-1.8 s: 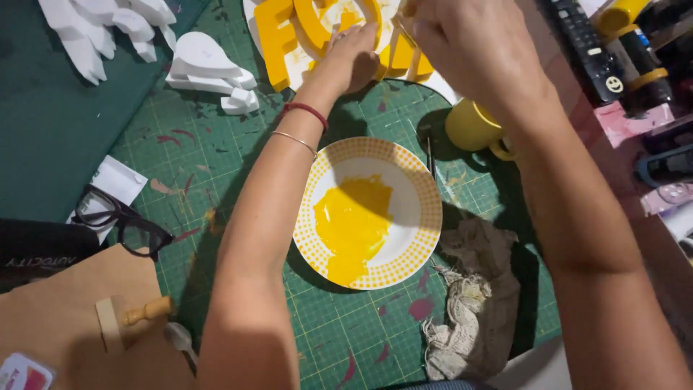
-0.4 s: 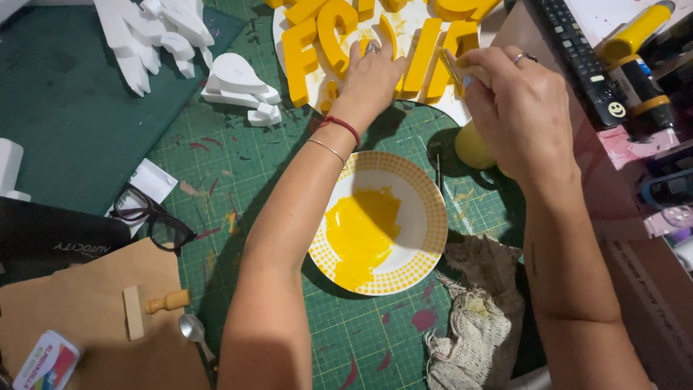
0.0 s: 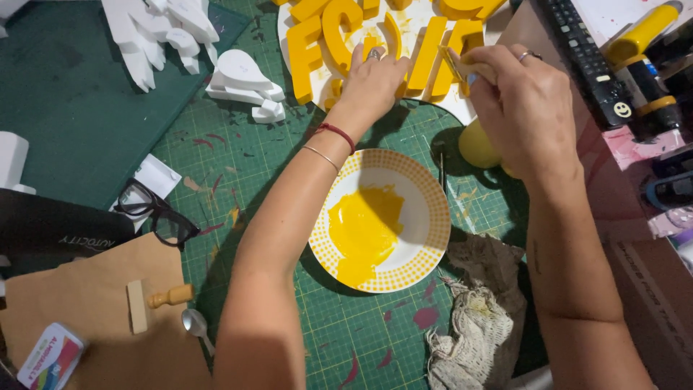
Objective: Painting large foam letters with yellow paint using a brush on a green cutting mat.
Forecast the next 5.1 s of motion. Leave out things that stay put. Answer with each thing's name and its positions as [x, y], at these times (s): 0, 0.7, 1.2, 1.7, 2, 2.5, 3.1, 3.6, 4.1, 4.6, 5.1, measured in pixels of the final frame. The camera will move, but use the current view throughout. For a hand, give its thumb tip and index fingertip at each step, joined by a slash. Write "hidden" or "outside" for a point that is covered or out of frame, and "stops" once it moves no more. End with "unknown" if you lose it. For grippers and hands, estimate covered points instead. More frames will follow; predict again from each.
flat wooden-handled paintbrush: [461, 68] [457, 69] [435, 62] [416, 56] [419, 62] [427, 66] [480, 119] [455, 173] [448, 181] [448, 189] [464, 188]
small curved yellow foam piece: [401, 87] [401, 87] [399, 91] [399, 86] [399, 89] [390, 88] [376, 105] [371, 188] [373, 190] stops
left hand: [382, 82]/[404, 66] [380, 91]/[402, 71] [391, 99]/[400, 73] [389, 95]/[399, 60] [389, 97]/[399, 61] [385, 102]/[389, 68] [377, 128]/[372, 84] [383, 218]/[367, 167] [375, 219]/[366, 168] stops
right hand: [485, 79]/[469, 56] [471, 77]/[458, 58] [440, 79]/[428, 61] [429, 64]/[415, 58] [433, 72]/[421, 63] [435, 84]/[425, 71] [521, 121]/[518, 106] [521, 170]/[511, 152] [506, 179]/[497, 161] [499, 185]/[489, 168] [522, 185]/[512, 167]

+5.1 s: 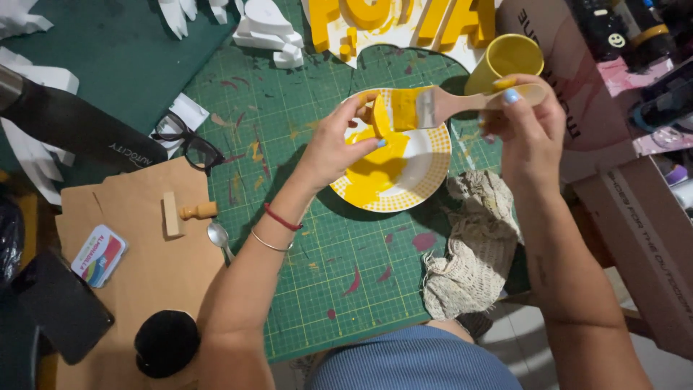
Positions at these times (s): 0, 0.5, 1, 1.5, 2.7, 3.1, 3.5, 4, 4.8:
flat wooden-handled paintbrush: [460, 104] [463, 104] [439, 120] [446, 120] [460, 103] [479, 99] [468, 110] [449, 118] [445, 122]
small curved yellow foam piece: [380, 116] [364, 106] [371, 119] [374, 120] [356, 97] [358, 95] [364, 103] [368, 107] [376, 112]
left hand: [379, 144]/[374, 93] [369, 136]/[367, 85] [383, 158]/[378, 98] [380, 149]/[377, 101] [360, 126]/[347, 71] [357, 121]/[345, 74] [355, 130]/[352, 79] [360, 131]/[357, 83] [366, 133]/[371, 90]
right hand: [511, 94]/[505, 83] [517, 113]/[507, 105] [488, 123]/[482, 111] [492, 120]/[486, 118] [506, 110]/[503, 104] [537, 102]/[534, 97] [526, 109]/[521, 106] [493, 121]/[495, 119] [487, 132]/[492, 127]

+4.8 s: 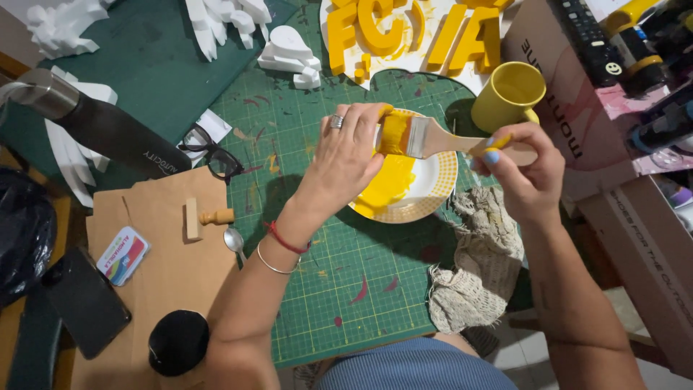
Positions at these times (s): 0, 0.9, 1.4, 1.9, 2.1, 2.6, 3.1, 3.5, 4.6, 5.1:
flat wooden-handled paintbrush: [450, 141] [481, 126] [487, 135] [477, 136] [482, 136] [485, 131] [474, 135] [490, 125] [476, 129] [477, 129]
left hand: [376, 150]/[382, 111] [377, 151]/[371, 103] [380, 154]/[377, 105] [384, 155]/[384, 109] [377, 152]/[389, 106] [386, 155]/[381, 106] [390, 163]/[370, 114] [391, 162]/[362, 112] [387, 148]/[364, 112] [376, 135]/[374, 119]
right hand: [490, 151]/[495, 146] [534, 131]/[520, 121] [534, 144]/[529, 134] [516, 142]/[514, 135] [530, 145]/[523, 134] [524, 137]/[522, 131] [512, 150]/[513, 140] [538, 140]/[532, 127] [514, 143]/[512, 128] [523, 147]/[515, 128]

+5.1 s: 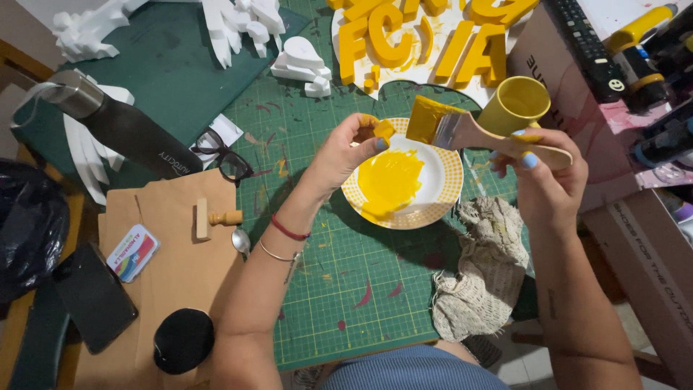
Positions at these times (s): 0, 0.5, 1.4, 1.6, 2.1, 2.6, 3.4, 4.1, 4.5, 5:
flat wooden-handled paintbrush: [484, 138] [477, 143] [478, 144] [471, 146] [496, 129] [510, 134] [550, 118] [474, 47] [480, 32] [471, 38]
small curved yellow foam piece: [384, 131] [388, 132] [391, 136] [392, 137] [396, 133] [398, 136] [373, 111] [416, 42] [422, 44] [416, 48]
left hand: [386, 141]/[383, 126] [389, 146]/[387, 128] [397, 150]/[388, 129] [400, 155]/[387, 129] [397, 160]/[385, 117] [397, 149]/[388, 121] [381, 137]/[360, 88] [418, 57]/[410, 30] [424, 60]/[419, 35] [411, 72]/[412, 35]
right hand: [529, 157]/[522, 138] [519, 162]/[514, 143] [517, 163]/[513, 144] [507, 163]/[502, 142] [537, 147]/[534, 130] [569, 140]/[563, 130] [609, 130]/[607, 121] [483, 45]/[493, 42] [495, 26]/[501, 20] [482, 39]/[488, 29]

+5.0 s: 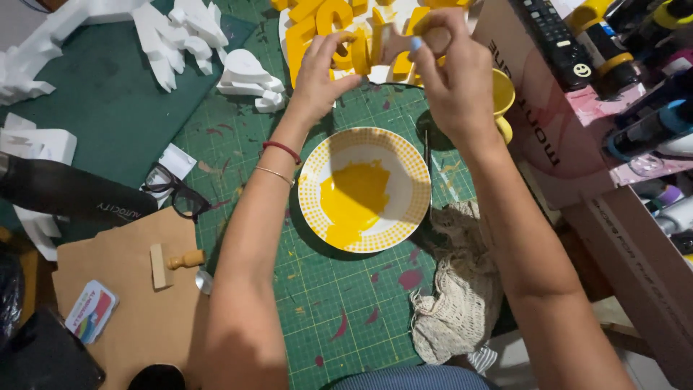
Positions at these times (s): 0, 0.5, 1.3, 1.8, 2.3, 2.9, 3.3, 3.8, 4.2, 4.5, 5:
flat wooden-handled paintbrush: [405, 44] [404, 44] [426, 31] [414, 45] [392, 52] [395, 45] [390, 60] [402, 53] [406, 51] [397, 53] [390, 69]
small curved yellow foam piece: [360, 52] [366, 47] [375, 61] [382, 66] [376, 75] [376, 71] [379, 72] [392, 71] stops
left hand: [359, 78]/[353, 39] [370, 68]/[356, 32] [369, 76]/[368, 48] [374, 74]/[377, 53] [366, 77]/[366, 68] [369, 76]/[364, 61] [371, 75]/[362, 58] [373, 77]/[361, 60] [373, 76]/[364, 78] [346, 60]/[341, 48] [307, 81]/[304, 74]
right hand: [418, 44]/[422, 33] [416, 41]/[424, 29] [428, 35]/[433, 21] [415, 50]/[420, 34] [406, 57]/[403, 44] [411, 55]/[400, 42] [406, 70]/[393, 63] [417, 64]/[405, 52] [420, 57]/[409, 49] [415, 64]/[399, 52] [400, 70]/[385, 63]

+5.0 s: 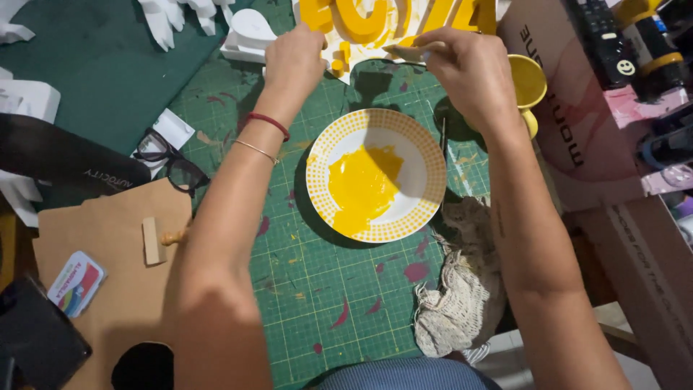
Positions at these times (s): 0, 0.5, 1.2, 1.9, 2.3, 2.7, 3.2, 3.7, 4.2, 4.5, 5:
flat wooden-handled paintbrush: [422, 51] [397, 32] [391, 31] [385, 38] [386, 36] [391, 32] [397, 26] [387, 30] [383, 37] stops
left hand: [322, 55]/[320, 47] [346, 71]/[330, 8] [347, 72]/[334, 43] [349, 71]/[335, 42] [348, 69]/[338, 45] [348, 68]/[338, 44] [348, 67]/[337, 44] [350, 70]/[337, 40] [334, 76]/[332, 55] [340, 85]/[343, 66] [337, 86]/[344, 66]
right hand: [435, 52]/[418, 43] [415, 27]/[428, 32] [421, 9]/[418, 16] [408, 22]/[410, 27] [414, 18]/[411, 23] [420, 10]/[418, 22] [420, 7]/[420, 15] [422, 16]/[425, 19] [407, 27]/[404, 31] stops

